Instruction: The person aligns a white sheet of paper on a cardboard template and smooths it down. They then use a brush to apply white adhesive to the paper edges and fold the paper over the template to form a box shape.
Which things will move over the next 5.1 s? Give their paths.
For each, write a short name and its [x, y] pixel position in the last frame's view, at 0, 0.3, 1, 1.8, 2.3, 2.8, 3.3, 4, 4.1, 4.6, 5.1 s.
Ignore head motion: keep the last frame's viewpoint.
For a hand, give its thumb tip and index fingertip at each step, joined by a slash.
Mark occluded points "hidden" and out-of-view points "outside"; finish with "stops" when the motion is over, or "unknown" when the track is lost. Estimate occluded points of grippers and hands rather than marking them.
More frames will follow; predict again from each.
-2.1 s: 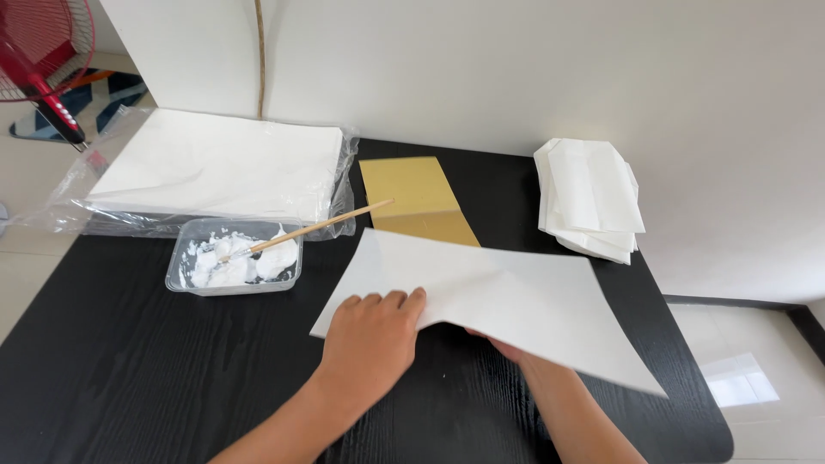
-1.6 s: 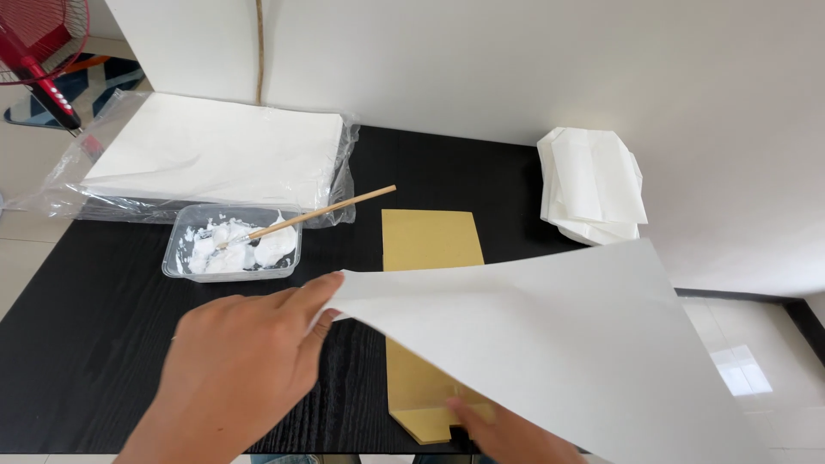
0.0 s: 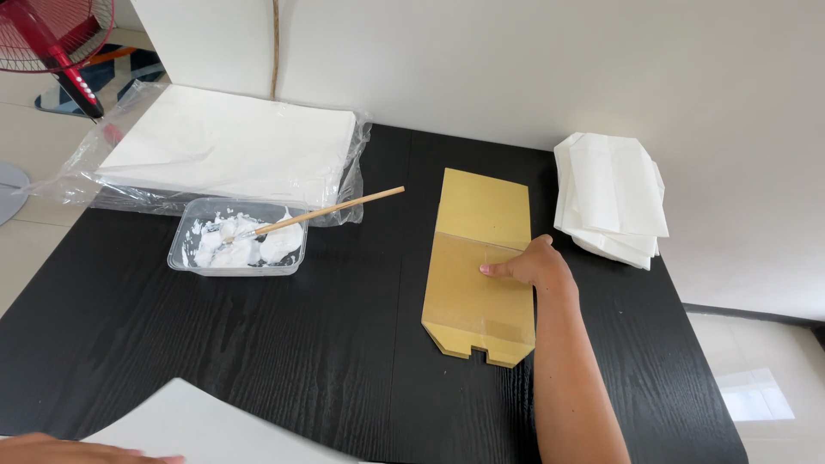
white paper sheet: [206, 436] [140, 421] [295, 340] [332, 396] [402, 360] [357, 349] [357, 349] [357, 349] [357, 349] [357, 349] [512, 329]
yellow cardboard template: [481, 264] [487, 267] [507, 267] [514, 258] [478, 284] [440, 299] [437, 293] [436, 277] stops
left hand: outside/[171, 446] [128, 381]/[139, 380] [227, 410]/[259, 334] outside/[319, 422] outside/[404, 382] [374, 387]/[348, 390] [393, 322]/[370, 275] [395, 312]/[381, 265] [395, 310]/[383, 264] [411, 326]/[394, 262] [406, 328]/[392, 264]
right hand: [480, 272]/[545, 245] [484, 273]/[529, 259] [534, 255]/[545, 232] [542, 245]/[548, 224] [505, 257]/[504, 221] [475, 283]/[481, 246] [476, 293]/[492, 254] [520, 278]/[520, 246] [516, 277]/[519, 242] [501, 318]/[514, 277] [509, 296]/[521, 268]

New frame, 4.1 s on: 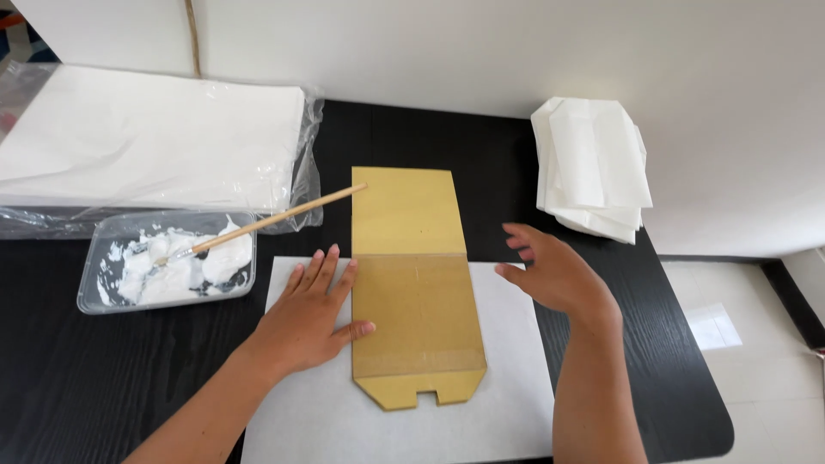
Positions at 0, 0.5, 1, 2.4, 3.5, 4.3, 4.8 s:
white paper sheet: [338, 393] [338, 393] [507, 349] [505, 363] [503, 357] stops
left hand: [372, 324]/[353, 269] [391, 336]/[366, 264] [386, 338]/[364, 266] [389, 336]/[358, 264] [372, 327]/[333, 261] [413, 385]/[386, 300] [411, 384]/[379, 297]
right hand: [503, 275]/[503, 232] [489, 316]/[499, 268] [495, 291]/[505, 256] [510, 277]/[510, 251] [514, 285]/[521, 262] [513, 282]/[523, 263] [507, 288]/[513, 264]

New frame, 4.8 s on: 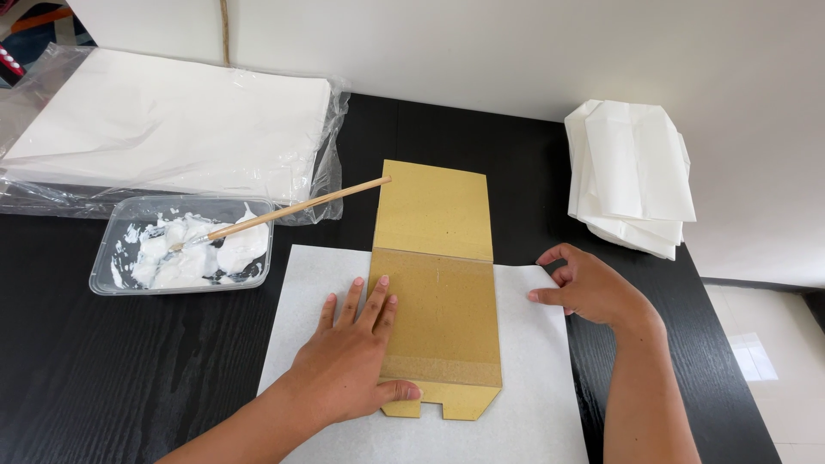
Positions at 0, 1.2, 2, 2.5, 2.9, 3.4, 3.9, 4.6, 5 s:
left hand: [422, 393]/[393, 298] [416, 395]/[384, 298] [426, 378]/[393, 288] [429, 379]/[395, 290] [425, 365]/[391, 285] [396, 331]/[368, 271] [402, 349]/[382, 287] [400, 349]/[380, 286] [387, 302]/[364, 253]
right hand: [531, 297]/[537, 272] [536, 296]/[540, 278] [544, 287]/[549, 268] [545, 280]/[561, 255] [505, 287]/[511, 266] [523, 248]/[515, 231] [501, 279]/[504, 253] [498, 275]/[504, 256] [495, 269]/[504, 241]

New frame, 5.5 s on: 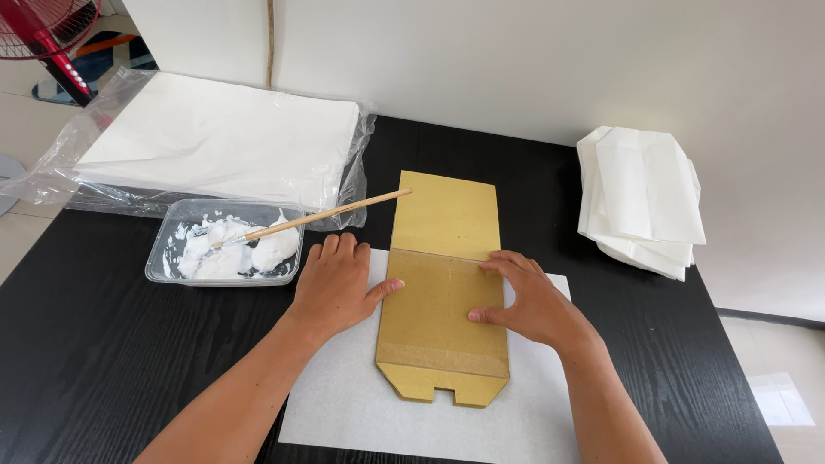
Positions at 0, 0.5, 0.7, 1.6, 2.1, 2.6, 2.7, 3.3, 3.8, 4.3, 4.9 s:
white paper sheet: [361, 367] [361, 365] [361, 366] [363, 363] [362, 363] [381, 358] [389, 361] [407, 369] [423, 370] [426, 368] [431, 369]
left hand: [398, 281]/[365, 251] [397, 281]/[363, 250] [392, 279]/[362, 252] [376, 289]/[344, 266] [347, 304]/[303, 272] [400, 300]/[398, 297] [419, 308]/[413, 305] [432, 318]/[410, 274] [448, 308]/[417, 267] [454, 304]/[422, 264] [448, 301]/[430, 269]

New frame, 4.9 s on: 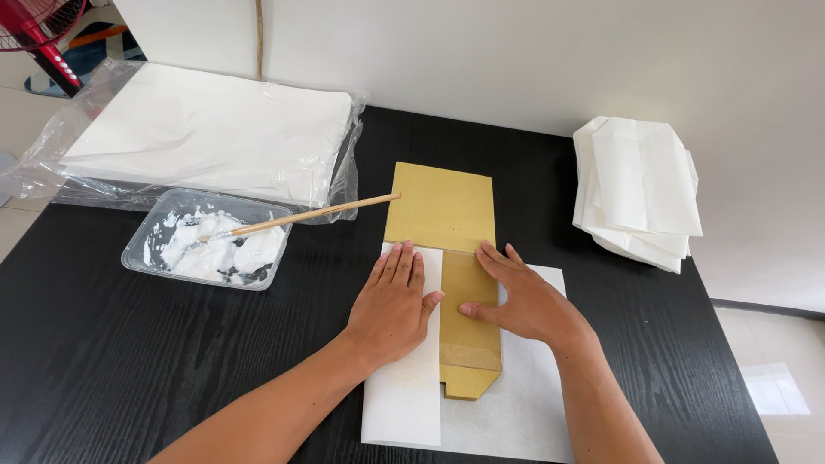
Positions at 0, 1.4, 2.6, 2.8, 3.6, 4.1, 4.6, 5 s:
left hand: [440, 293]/[422, 261] [451, 313]/[423, 268] [456, 321]/[428, 261] [454, 318]/[429, 263] [400, 318]/[409, 276] [386, 373]/[393, 312] outside/[387, 363] [424, 338]/[428, 289]
right hand: [457, 309]/[479, 254] [460, 192]/[473, 181] [445, 204]/[449, 189] [445, 239]/[445, 214] [430, 264]/[428, 236] [433, 267]/[430, 238] [435, 268]/[431, 238] [435, 256]/[432, 234]

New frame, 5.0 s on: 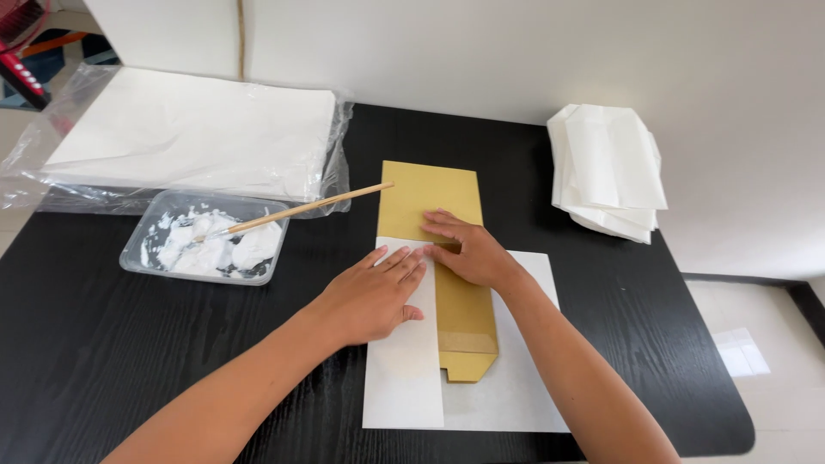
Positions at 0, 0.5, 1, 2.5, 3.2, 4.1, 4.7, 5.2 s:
white paper sheet: [423, 342] [426, 336] [429, 338] [443, 337] stops
left hand: [421, 318]/[421, 274] [417, 320]/[422, 271] [431, 325]/[429, 272] [452, 312]/[442, 265] [443, 310]/[438, 266] [441, 309]/[438, 259] [448, 307]/[442, 257] [447, 309]/[443, 263]
right hand: [426, 242]/[421, 222] [546, 252]/[547, 246] [541, 255]/[540, 252] [488, 288]/[474, 273] [489, 304]/[480, 276] outside/[500, 435] [468, 291]/[476, 276] [372, 213]/[363, 200]

